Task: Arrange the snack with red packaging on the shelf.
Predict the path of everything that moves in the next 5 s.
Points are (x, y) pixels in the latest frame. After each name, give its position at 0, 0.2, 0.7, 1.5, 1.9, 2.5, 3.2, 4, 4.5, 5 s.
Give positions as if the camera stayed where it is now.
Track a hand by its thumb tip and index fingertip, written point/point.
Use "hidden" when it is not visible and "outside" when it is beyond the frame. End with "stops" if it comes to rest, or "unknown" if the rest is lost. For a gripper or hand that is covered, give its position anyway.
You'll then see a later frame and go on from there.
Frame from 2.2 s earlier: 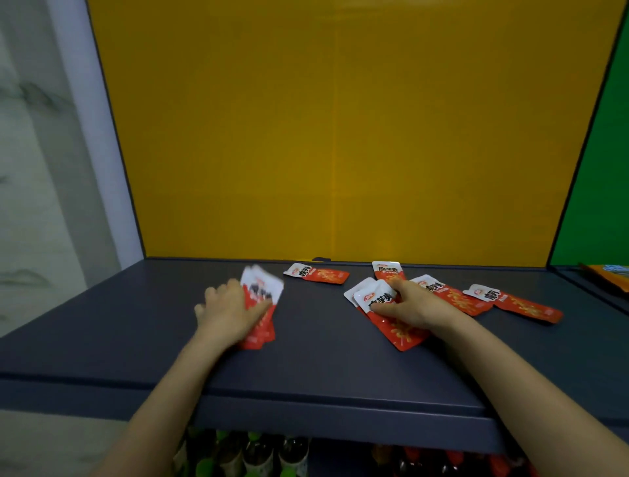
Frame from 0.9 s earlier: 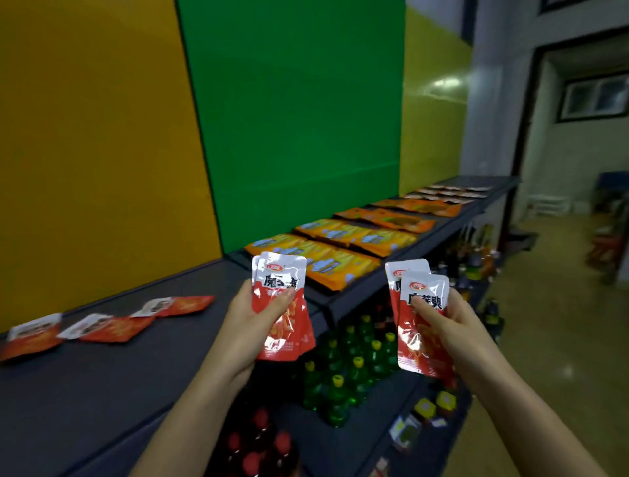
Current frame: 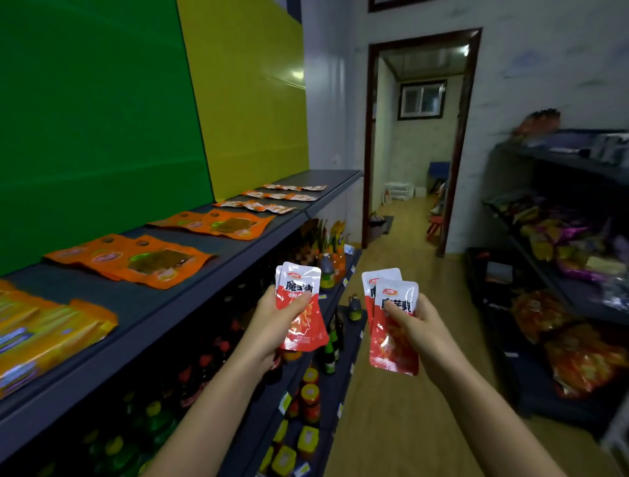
red and white snack packet: (395, 327) (397, 274) (405, 239) (379, 190) (352, 169) (319, 165) (286, 181) stops
red and white snack packet: (374, 292) (382, 250) (391, 227) (366, 184) (341, 166) (307, 165) (287, 170) (293, 170) (298, 183) (305, 181)
red and white snack packet: (300, 307) (320, 262) (353, 236) (355, 186) (340, 169) (312, 164) (292, 168) (296, 168) stops
left hand: (309, 292)/(306, 285) (327, 250)/(322, 247) (358, 227)/(353, 226) (355, 179)/(350, 178) (340, 163)/(337, 162) (309, 160)/(302, 159) (289, 166)/(286, 167) (295, 163)/(288, 167) (288, 167)/(293, 167) (295, 168)/(289, 172)
right hand: (385, 303)/(385, 295) (391, 255)/(391, 252) (399, 228)/(397, 227) (373, 182)/(369, 182) (346, 161)/(343, 159) (314, 160)/(312, 160) (285, 178)/(284, 181) (292, 163)/(299, 168) (299, 175)/(302, 182) (302, 166)/(302, 172)

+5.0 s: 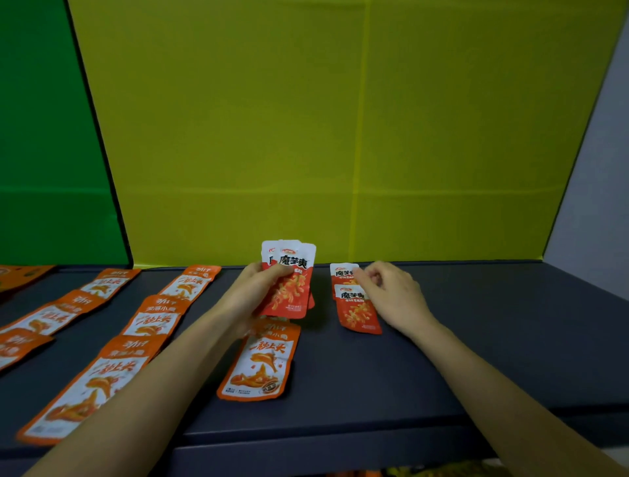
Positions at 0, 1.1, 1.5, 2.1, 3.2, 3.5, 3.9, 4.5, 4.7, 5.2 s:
red and white snack packet: (290, 281) (369, 361) (371, 364) (371, 364) (371, 364) (371, 364) (371, 364) hidden hidden hidden
red and white snack packet: (272, 266) (289, 282) (321, 290) (460, 249) (405, 274) (405, 276) (405, 276) hidden hidden hidden
red and white snack packet: hidden (266, 264) (296, 267) (406, 288) (428, 307) (428, 306) (428, 306) hidden hidden hidden
left hand: (295, 267)/(293, 270) (289, 268)/(292, 273) (323, 276)/(326, 274) (402, 279)/(402, 275) (423, 291)/(396, 303) (364, 260)/(345, 269) (164, 334)/(149, 348) unknown
right hand: (353, 266)/(361, 281) (363, 339)/(374, 315) (361, 290)/(358, 304) (454, 239)/(465, 246) (405, 263)/(414, 274) (414, 247)/(419, 256) (295, 301)/(286, 295) outside outside outside

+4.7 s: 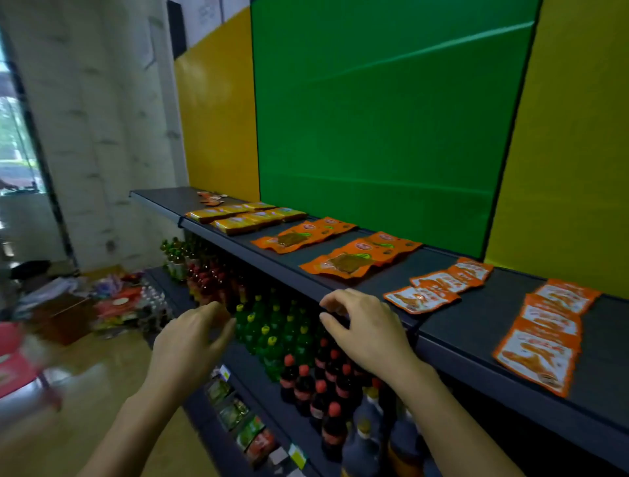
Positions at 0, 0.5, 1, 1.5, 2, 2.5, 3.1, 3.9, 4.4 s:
red and white snack packet: hidden hidden hidden (212, 195) (212, 195) (212, 195) (213, 194) (200, 187) (203, 190)
left hand: (237, 318)/(229, 321) (179, 256)/(172, 258) (121, 258)/(116, 261) (99, 221)/(97, 223) (121, 203)/(121, 205) (171, 190)/(171, 192) (213, 193)/(215, 193) (200, 188)/(203, 188) (205, 191)/(200, 189)
right hand: (318, 306)/(317, 296) (227, 245)/(227, 242) (162, 242)/(163, 240) (137, 207)/(140, 206) (159, 191)/(160, 191) (203, 190)/(208, 190) (210, 200)/(221, 201) (202, 193)/(207, 196) (199, 197)/(207, 198)

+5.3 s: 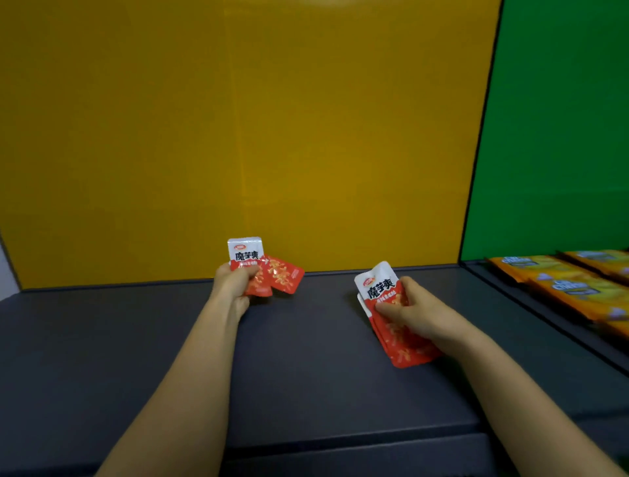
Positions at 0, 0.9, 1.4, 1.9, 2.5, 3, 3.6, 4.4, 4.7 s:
red and white snack packet: (396, 314) outside hidden hidden hidden outside outside outside outside
red and white snack packet: (374, 320) outside hidden hidden outside outside outside outside outside
red and white snack packet: (250, 267) outside outside outside outside outside outside outside outside
red and white snack packet: (279, 273) outside outside outside outside outside outside outside outside
left hand: (259, 269)/(257, 257) outside outside outside outside outside outside outside outside
right hand: (372, 301)/(380, 295) outside unknown

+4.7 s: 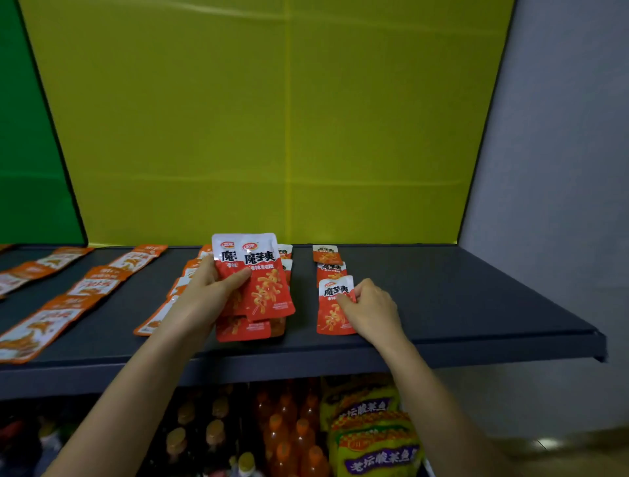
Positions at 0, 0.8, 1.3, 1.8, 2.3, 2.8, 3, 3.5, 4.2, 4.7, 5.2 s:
red and white snack packet: (336, 305) (349, 308) stops
red and white snack packet: (265, 277) (385, 244) (391, 257) (383, 252) stops
red and white snack packet: (230, 272) (353, 240) (351, 244) (366, 247) (431, 254) (396, 263) (392, 268) (400, 274) (392, 277) (402, 274) (402, 274)
red and white snack packet: (243, 327) (359, 279) (350, 275) (365, 282) (419, 306) (414, 310) (417, 310) (416, 313) (416, 313) (422, 309) (430, 310)
left hand: (251, 266)/(247, 252) (359, 234)/(360, 230) (357, 239)/(351, 237) (374, 240)/(365, 237) (420, 278)/(412, 274) (419, 288)/(401, 287) (421, 284)/(402, 287) (411, 260)/(399, 260) (390, 261)/(374, 257) (414, 278)/(399, 271) (421, 289)/(401, 267)
right hand: (339, 290)/(352, 296) (385, 238)/(391, 248) (394, 250)/(402, 259) (399, 214)/(390, 238) (428, 240)/(430, 252) (399, 247)/(405, 260) (398, 251)/(397, 264) (401, 254)/(404, 261) (403, 261)/(397, 250) (437, 285)/(429, 268) (434, 294)/(428, 267)

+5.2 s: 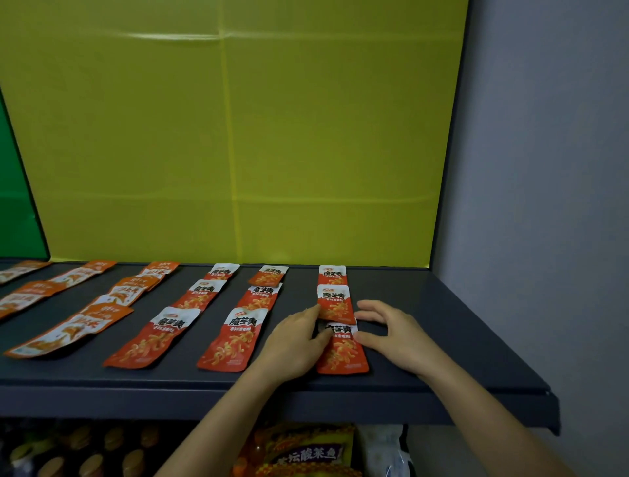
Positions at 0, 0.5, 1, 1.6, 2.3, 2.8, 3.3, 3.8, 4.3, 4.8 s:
red and white snack packet: (234, 339) (234, 339) (235, 341) (236, 343) (236, 343) (236, 343) (241, 341) (246, 341) (252, 331) (252, 331)
left hand: (334, 322)/(323, 295) (271, 296)/(274, 279) (238, 315)/(240, 312) (243, 297)/(245, 288) (260, 288)/(253, 283) (245, 286)/(254, 282) (230, 311)/(235, 296) (237, 310)/(243, 295) (164, 309)/(170, 312) (154, 318)/(172, 312)
right hand: (349, 329)/(355, 295) (312, 295)/(309, 273) (254, 311)/(265, 295) (255, 299)/(272, 286) (273, 284)/(276, 278) (274, 288)/(280, 280) (256, 315)/(268, 288) (259, 312)/(269, 289) (189, 298)/(197, 278) (182, 313)/(198, 297)

